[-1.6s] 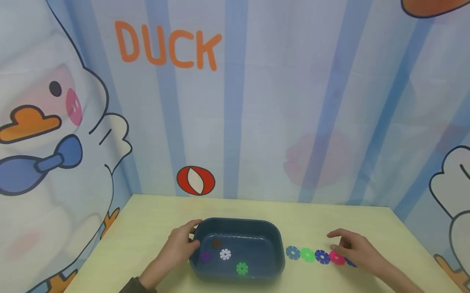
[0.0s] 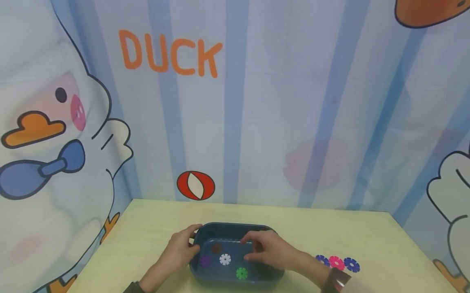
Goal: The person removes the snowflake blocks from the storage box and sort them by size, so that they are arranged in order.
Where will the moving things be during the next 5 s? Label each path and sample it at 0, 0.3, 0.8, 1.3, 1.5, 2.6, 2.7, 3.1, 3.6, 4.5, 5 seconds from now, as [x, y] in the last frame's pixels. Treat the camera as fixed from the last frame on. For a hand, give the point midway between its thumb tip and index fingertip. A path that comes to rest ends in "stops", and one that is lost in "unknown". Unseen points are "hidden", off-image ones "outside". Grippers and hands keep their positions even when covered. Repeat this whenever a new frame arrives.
green snowflake block: [242, 273] [242, 273] [241, 272] [244, 265] [248, 256] [289, 244] [294, 244] [311, 246] [328, 250] [360, 258] [365, 262]
right hand: [241, 244] [237, 255] [239, 264] [241, 260] [242, 252] [282, 237] [286, 237] [303, 238] [318, 241] [348, 249] [353, 252]

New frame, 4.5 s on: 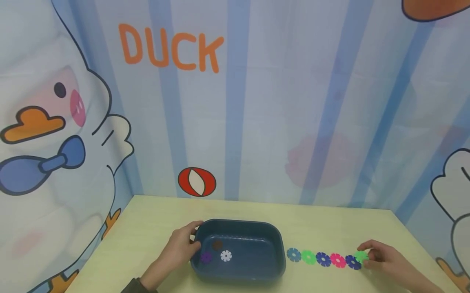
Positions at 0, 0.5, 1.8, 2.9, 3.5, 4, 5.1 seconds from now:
white snowflake block: [226, 256] [226, 256] [226, 256] [226, 256] [226, 256] [226, 257] [238, 245]
right hand: [350, 247] [354, 249] [320, 230] [253, 225] [225, 247] [225, 248] [234, 239]

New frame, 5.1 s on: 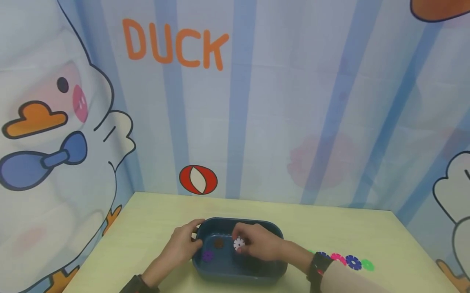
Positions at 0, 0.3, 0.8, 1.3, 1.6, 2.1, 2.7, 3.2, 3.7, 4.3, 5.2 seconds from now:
white snowflake block: [239, 243] [249, 238] [271, 232] [288, 233] [297, 235] [311, 240] [331, 244] [351, 249] [370, 253] [383, 262] [379, 266]
right hand: [235, 238] [245, 233] [265, 226] [281, 226] [290, 227] [303, 232] [320, 236] [340, 241] [357, 244] [369, 253] [353, 238]

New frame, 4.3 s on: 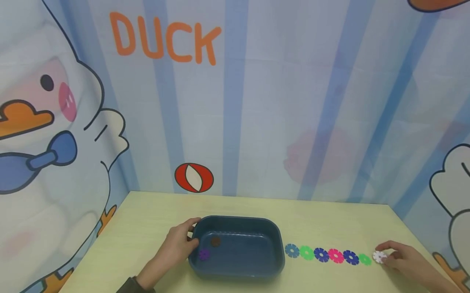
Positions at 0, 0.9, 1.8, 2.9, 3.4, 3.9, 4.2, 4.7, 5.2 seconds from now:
right hand: [366, 248] [351, 234] [305, 223] [241, 223] [226, 226] [218, 227] [215, 232] [214, 233] [215, 236]

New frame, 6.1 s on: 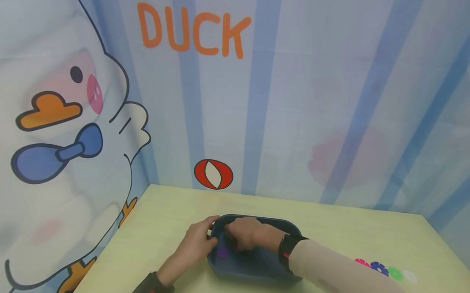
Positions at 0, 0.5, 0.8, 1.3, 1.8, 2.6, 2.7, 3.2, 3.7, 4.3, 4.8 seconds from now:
brown snowflake block: [232, 239] [233, 239] [234, 240] [239, 242] [260, 244] [297, 235] [303, 235] [328, 237] [353, 245] [380, 250] [406, 253]
right hand: [236, 237] [236, 237] [236, 237] [238, 240] [256, 238] [289, 227] [294, 227] [317, 228] [339, 233] [364, 239] [386, 242]

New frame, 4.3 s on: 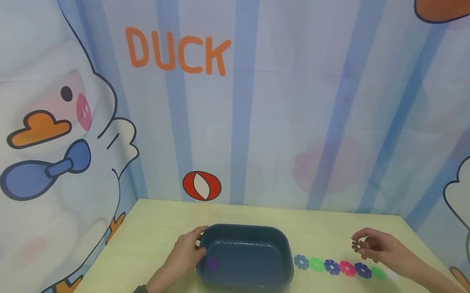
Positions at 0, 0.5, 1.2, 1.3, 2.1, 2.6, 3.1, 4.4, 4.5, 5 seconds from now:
brown snowflake block: [358, 246] [382, 249] [401, 268] [404, 270] [403, 277] stops
right hand: [345, 238] [366, 241] unknown

